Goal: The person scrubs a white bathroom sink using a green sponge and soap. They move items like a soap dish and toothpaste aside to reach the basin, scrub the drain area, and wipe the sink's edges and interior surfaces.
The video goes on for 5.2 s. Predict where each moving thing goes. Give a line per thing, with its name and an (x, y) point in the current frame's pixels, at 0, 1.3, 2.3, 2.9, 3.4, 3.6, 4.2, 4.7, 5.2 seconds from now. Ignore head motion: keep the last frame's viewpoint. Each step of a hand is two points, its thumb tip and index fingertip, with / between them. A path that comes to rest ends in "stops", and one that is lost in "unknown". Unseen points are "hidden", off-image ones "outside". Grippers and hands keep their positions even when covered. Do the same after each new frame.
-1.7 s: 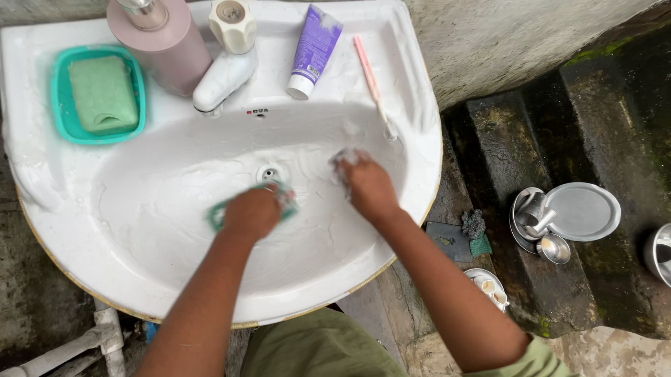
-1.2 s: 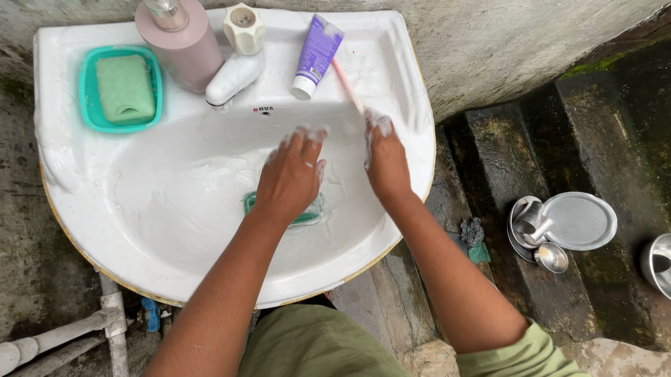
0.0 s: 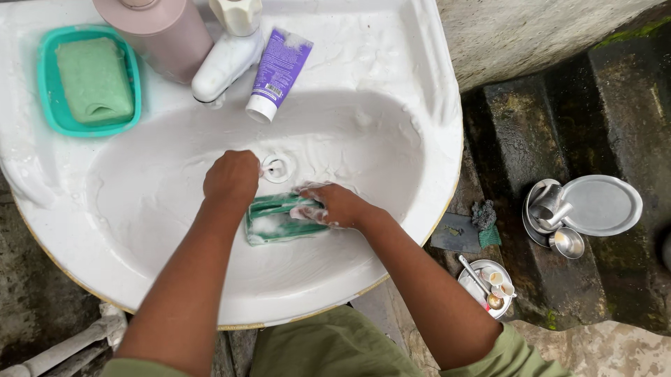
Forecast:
pink toothbrush: (258, 171) (226, 171) (212, 169) (210, 174) (218, 180) (217, 179) (247, 177) (249, 177) (247, 185)
left hand: (253, 175)/(251, 176) (252, 173)/(251, 174) (235, 165)/(228, 168) (235, 167)/(228, 171) (245, 169)/(235, 175) (242, 169)/(232, 174) (271, 174)/(264, 177) (265, 172)/(261, 178) (270, 182)/(263, 186)
right hand: (299, 211)/(298, 192) (304, 189)/(308, 150) (302, 186)/(307, 150) (301, 184)/(307, 148) (299, 186)/(308, 150) (298, 186)/(307, 150) (296, 188)/(308, 147) stops

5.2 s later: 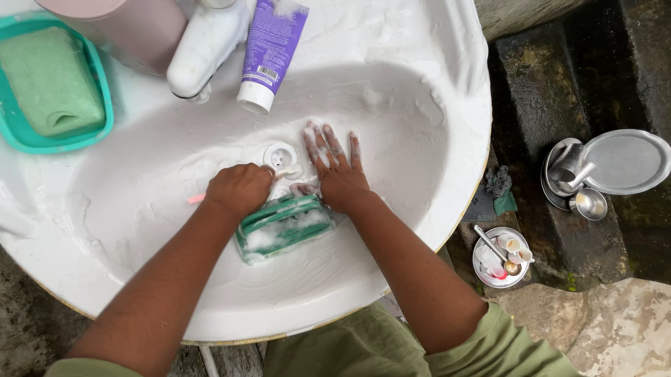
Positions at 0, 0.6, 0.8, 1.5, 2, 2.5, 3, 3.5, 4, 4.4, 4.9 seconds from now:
pink toothbrush: (245, 184) (244, 183) (240, 184) (232, 171) (215, 185) (218, 175) (232, 163) (252, 170) (218, 173) (225, 171) (248, 172)
left hand: (269, 180)/(262, 185) (273, 176)/(265, 185) (269, 176)/(264, 182) (252, 162)/(245, 166) (240, 176)/(228, 183) (248, 165)/(236, 171) (261, 156)/(251, 162) (254, 162)/(247, 167) (207, 175)/(224, 176) (226, 173)/(219, 169) (246, 169)/(244, 171)
right hand: (295, 187)/(307, 137) (294, 191)/(307, 138) (294, 191)/(309, 137) (294, 190)/(307, 137) (291, 192)/(301, 142) (292, 192)/(303, 141) (291, 189)/(300, 139) (304, 168)/(287, 153) (306, 186)/(290, 158) stops

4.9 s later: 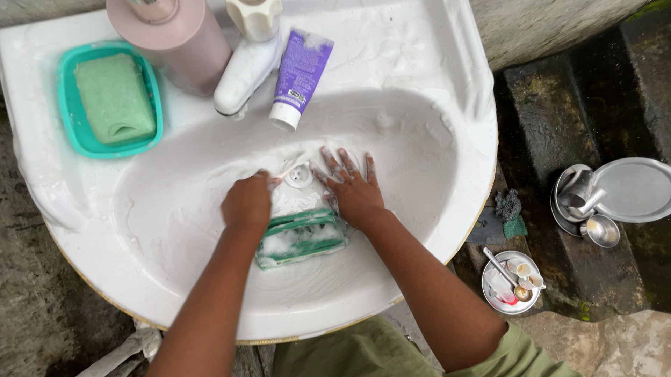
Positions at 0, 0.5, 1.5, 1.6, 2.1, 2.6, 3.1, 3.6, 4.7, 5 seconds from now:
pink toothbrush: (272, 182) (275, 177) (272, 195) (283, 180) (275, 196) (265, 200) (277, 182) (266, 192) (287, 147) (244, 161)
left hand: (270, 179)/(267, 182) (277, 175)/(269, 183) (278, 193)/(264, 199) (289, 178)/(271, 192) (282, 194)/(263, 205) (274, 197)/(249, 214) (285, 179)/(263, 199) (279, 188)/(256, 198) (289, 146)/(290, 142) (249, 159)/(249, 156)
right hand: (325, 197)/(312, 170) (325, 198)/(312, 170) (311, 201)/(331, 155) (310, 205)/(328, 159) (306, 213)/(325, 162) (308, 211)/(327, 159) (310, 210)/(326, 160) (308, 206)/(324, 158) (346, 183)/(344, 163) (345, 185)/(342, 167)

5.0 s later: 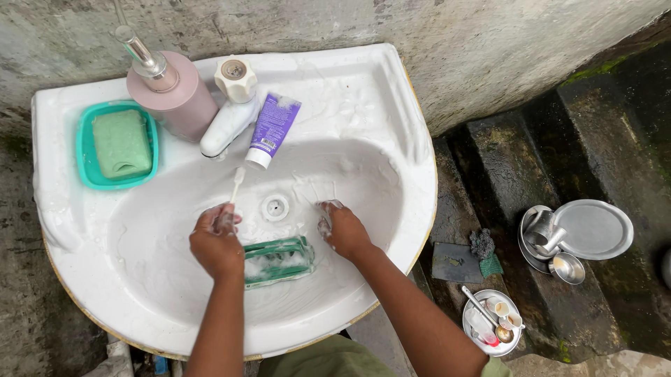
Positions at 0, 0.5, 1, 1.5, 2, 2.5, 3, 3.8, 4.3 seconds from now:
green scrub brush: (273, 262) (273, 262) (273, 262) (273, 262) (273, 262) (273, 262) (273, 262) (198, 240) (261, 262)
pink toothbrush: (231, 204) (232, 208) (255, 188) (261, 185) (271, 189) (276, 189) (279, 186) (271, 205) (271, 205)
left hand: (235, 203)/(236, 200) (244, 193)/(243, 185) (266, 178)/(267, 174) (263, 181)/(269, 183) (264, 172)/(269, 188) (274, 184)/(287, 196) (281, 184)/(291, 199) (237, 222)/(230, 214) (274, 244)/(270, 238)
right hand: (323, 223)/(320, 207) (322, 227)/(319, 212) (323, 230)/(319, 211) (325, 237)/(318, 213) (323, 238)/(316, 216) (321, 235)/(316, 216) (309, 217)/(307, 212) (330, 240)/(320, 221) (329, 229)/(328, 218)

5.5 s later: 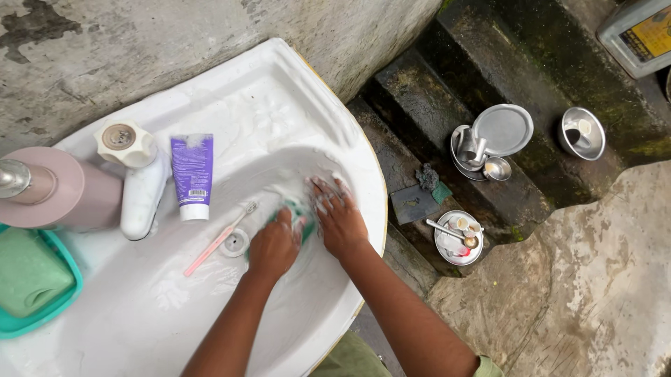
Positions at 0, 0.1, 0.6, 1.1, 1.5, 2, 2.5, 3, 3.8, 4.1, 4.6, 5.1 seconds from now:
green scrub brush: (290, 225) (290, 266) (308, 231) (316, 257) (318, 220) (316, 210) (311, 208) (315, 207) (314, 215) (301, 222) (311, 195) (296, 177)
left hand: (298, 221)/(282, 219) (297, 246)/(285, 244) (306, 215)/(296, 206) (317, 229)/(309, 219) (311, 191)/(304, 203) (296, 184)/(302, 198) (291, 185)/(302, 196) (305, 187)/(303, 191) (306, 190)/(299, 196) (293, 191)/(285, 205) (315, 192)/(304, 188) (308, 174)/(291, 163)
right hand: (319, 226)/(319, 201) (321, 225)/(319, 201) (329, 227)/(319, 190) (325, 215)/(321, 178) (324, 211)/(323, 176) (327, 209)/(325, 174) (329, 202)/(332, 166) (334, 210)/(335, 163) (338, 207)/(334, 165) (341, 206)/(333, 165) (335, 202)/(333, 164) (340, 210)/(335, 170)

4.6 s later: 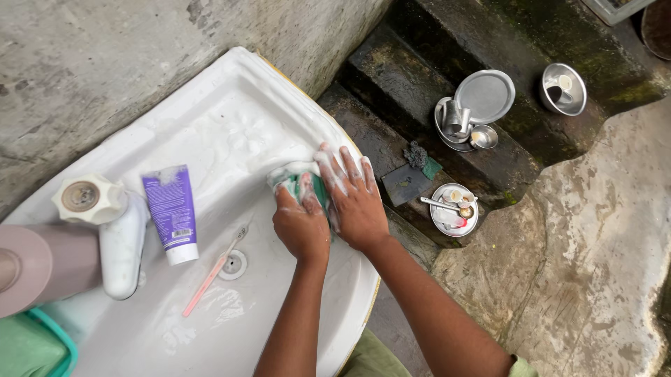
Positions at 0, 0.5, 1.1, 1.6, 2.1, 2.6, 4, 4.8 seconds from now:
green scrub brush: (300, 197) (279, 183) (256, 159) (257, 158) (257, 168) (240, 148) (218, 145) (229, 155)
left hand: (304, 192)/(291, 190) (292, 176)/(271, 168) (273, 128)/(254, 129) (275, 129)/(255, 129) (271, 138)/(254, 140) (259, 120)/(241, 120) (246, 108)/(229, 115) (260, 122)/(241, 129)
right hand: (327, 200)/(317, 160) (334, 206)/(320, 165) (299, 167)/(300, 122) (309, 128)/(307, 88) (294, 124)/(294, 88) (294, 123)/(281, 97) (283, 177)/(293, 96) (277, 171)/(295, 87)

